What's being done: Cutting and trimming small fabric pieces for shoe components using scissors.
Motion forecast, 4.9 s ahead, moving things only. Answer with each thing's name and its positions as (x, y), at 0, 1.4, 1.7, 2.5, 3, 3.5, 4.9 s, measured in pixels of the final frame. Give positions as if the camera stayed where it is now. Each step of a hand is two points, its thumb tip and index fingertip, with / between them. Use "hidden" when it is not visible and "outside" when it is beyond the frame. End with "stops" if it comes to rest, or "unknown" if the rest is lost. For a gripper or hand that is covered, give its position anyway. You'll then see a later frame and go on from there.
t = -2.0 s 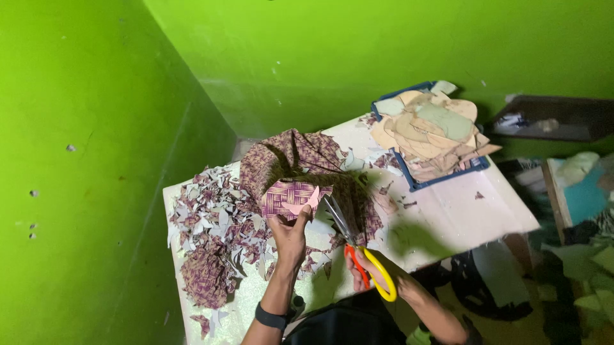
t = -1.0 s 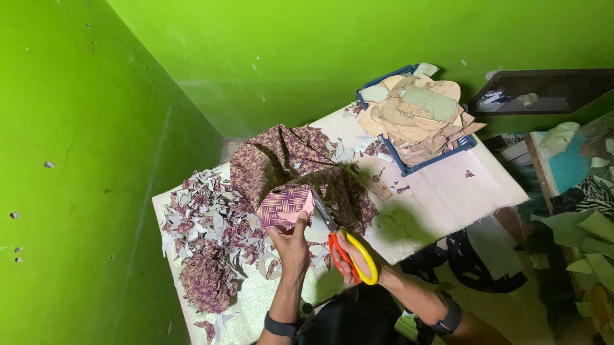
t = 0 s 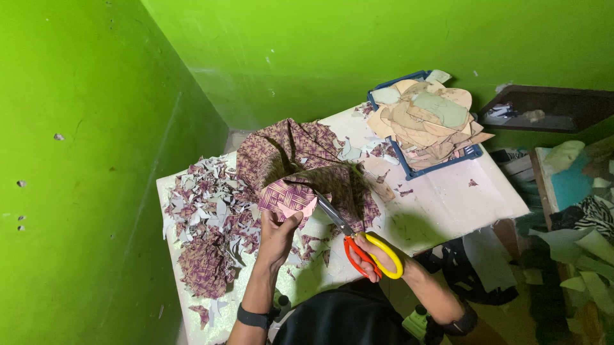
scissors with red and yellow handles: (352, 235) (386, 241) (404, 234) (412, 214) (417, 198) (407, 201) (397, 198)
large purple patterned fabric: (297, 167) (298, 175) (307, 174) (318, 165) (322, 160) (325, 158) (312, 156)
pink template with small fabric piece: (301, 212) (316, 233) (334, 228) (361, 214) (366, 207) (372, 201) (370, 189)
left hand: (298, 214)/(285, 200) (313, 233)/(307, 204) (329, 230)/(326, 204) (363, 219)/(347, 208) (368, 212)/(352, 198) (373, 206)/(362, 184) (377, 192)/(353, 176)
right hand: (360, 233)/(359, 260) (403, 248)/(403, 255) (414, 246)/(419, 245) (428, 224)/(428, 221) (445, 200)/(443, 204) (405, 202)/(416, 208) (416, 193)/(399, 217)

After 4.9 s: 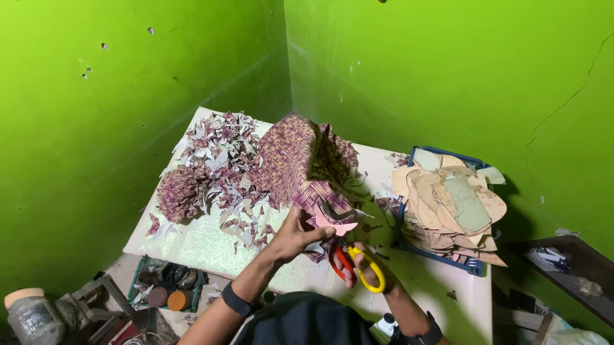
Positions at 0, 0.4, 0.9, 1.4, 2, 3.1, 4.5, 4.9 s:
scissors with red and yellow handles: (347, 250) (345, 255) (353, 254) (359, 254) (359, 246) (317, 212) (213, 171) (203, 170)
large purple patterned fabric: (304, 164) (302, 166) (304, 170) (310, 171) (311, 171) (309, 180) stops
pink template with small fabric piece: (330, 225) (330, 229) (329, 236) (320, 247) (308, 246) (273, 229) (179, 178) (178, 179)
left hand: (332, 232)/(325, 205) (331, 235)/(322, 206) (327, 240)/(323, 206) (315, 252)/(327, 226) (303, 249)/(318, 241) (271, 232)/(299, 224) (171, 179)/(178, 175) (176, 187)/(177, 181)
right hand: (362, 257)/(341, 268) (357, 268)/(340, 273) (368, 271)/(353, 272) (375, 272)/(367, 275) (375, 257)/(365, 263) (332, 222)/(321, 222) (192, 175)/(202, 171) (185, 174)/(193, 171)

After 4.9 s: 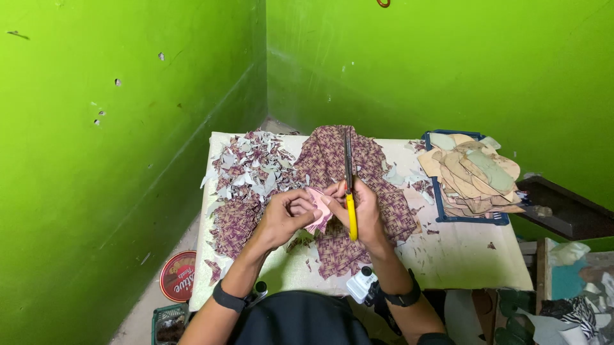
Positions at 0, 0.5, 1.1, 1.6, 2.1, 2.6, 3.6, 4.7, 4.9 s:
scissors with red and yellow handles: (349, 192) (345, 193) (347, 194) (346, 198) (347, 197) (342, 213) (338, 221) (377, 204) (377, 204)
pink template with small fabric piece: (319, 206) (315, 207) (317, 206) (298, 178) (313, 188) (299, 156) (308, 167) (330, 197) (332, 196)
left hand: (319, 214)/(314, 209) (317, 213)/(315, 204) (319, 209)/(318, 205) (300, 181)/(297, 176) (315, 195)/(309, 182) (306, 165)/(298, 151) (314, 178)/(305, 162) (331, 210)/(328, 197) (330, 204)/(330, 195)
right hand: (326, 200)/(339, 195) (324, 203)/(336, 198) (327, 202)/(338, 199) (325, 206)/(335, 203) (325, 201)/(336, 198) (336, 218)/(327, 222) (330, 231)/(330, 230) (342, 206)/(354, 207) (344, 205)/(355, 205)

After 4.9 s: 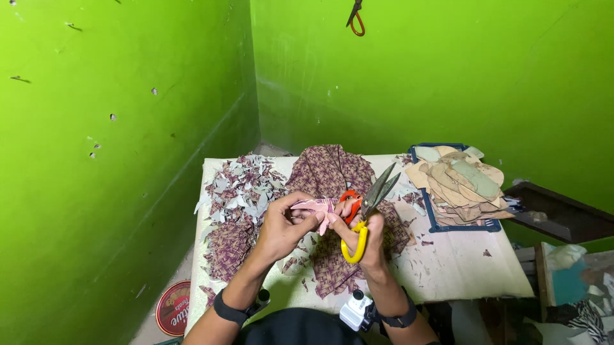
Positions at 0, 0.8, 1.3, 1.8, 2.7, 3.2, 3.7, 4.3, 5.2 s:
scissors with red and yellow handles: (364, 214) (349, 241) (351, 234) (352, 230) (397, 223) (415, 221) (416, 224) (447, 227) (409, 244)
pink template with small fabric piece: (320, 209) (333, 176) (335, 183) (337, 184) (359, 223) (378, 211) (407, 182) (453, 186) (409, 205)
left hand: (319, 217)/(319, 208) (334, 185)/(331, 174) (335, 192)/(334, 186) (340, 194)/(339, 184) (361, 234)/(358, 228) (380, 214)/(380, 210) (407, 184)/(406, 182) (456, 190)/(451, 191) (412, 214)/(408, 207)
right hand: (333, 217)/(344, 216) (344, 254)/(333, 239) (349, 250)/(332, 236) (350, 248)/(334, 235) (367, 232)/(378, 221) (388, 224)/(395, 216) (421, 237)/(394, 230) (461, 245)/(433, 245) (419, 258)/(418, 248)

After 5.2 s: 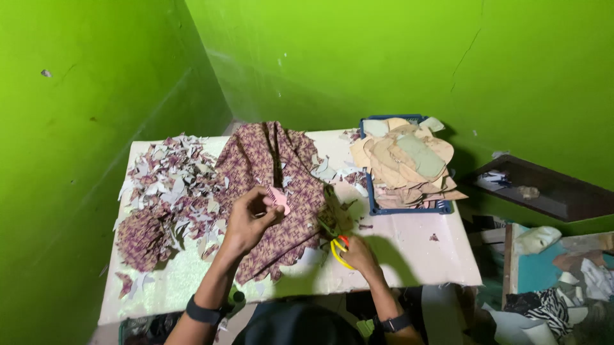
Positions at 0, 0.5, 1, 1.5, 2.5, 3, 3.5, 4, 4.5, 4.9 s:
scissors with red and yellow handles: (334, 237) (388, 203) (393, 185) (385, 190) (372, 216) (363, 207) (370, 200) (387, 191) (378, 196) (364, 215)
pink template with small fabric piece: (278, 198) (327, 201) (344, 196) (334, 182) (351, 161) (340, 156) (340, 154) (344, 186) (339, 170) (341, 172)
left hand: (280, 209)/(277, 201) (324, 212)/(320, 195) (344, 207)/(337, 197) (333, 189)/(329, 182) (349, 172)/(344, 165) (339, 169)/(333, 162) (341, 163)/(335, 159) (338, 198)/(335, 192) (335, 174)/(331, 172) (336, 174)/(333, 172)
right hand: (341, 252)/(343, 241) (355, 220)/(356, 217) (356, 205)/(366, 193) (371, 208)/(369, 199) (377, 248)/(361, 226) (364, 240)/(352, 213) (361, 221)/(358, 211) (350, 198)/(369, 197) (366, 211)/(360, 200) (358, 229)/(352, 222)

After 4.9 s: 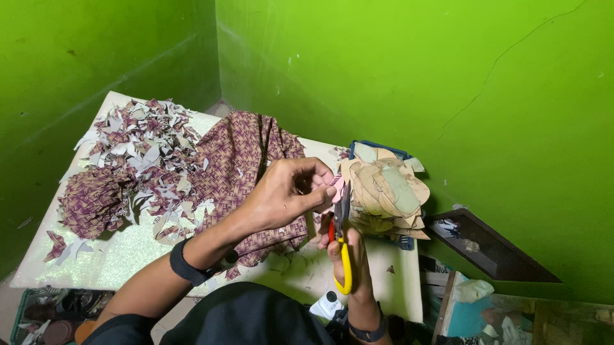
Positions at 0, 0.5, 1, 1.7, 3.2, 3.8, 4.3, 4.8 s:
scissors with red and yellow handles: (342, 236) (337, 228) (343, 223) (330, 212) (189, 198) (174, 218) (165, 224) (165, 238)
pink template with small fabric piece: (336, 189) (332, 188) (328, 183) (287, 216) (117, 183) (108, 181) (99, 179) (95, 190)
left hand: (330, 190)/(327, 186) (328, 189)/(327, 184) (323, 188)/(322, 183) (283, 222)/(284, 214) (90, 190)/(94, 162) (82, 195)/(95, 167) (71, 191)/(78, 159) (62, 206)/(76, 173)
right hand: (334, 250)/(326, 239) (332, 246)/(320, 237) (333, 233)/(330, 228) (296, 221)/(307, 211) (147, 202)/(164, 199) (133, 218)/(152, 211) (124, 223)/(143, 213) (128, 225)/(142, 217)

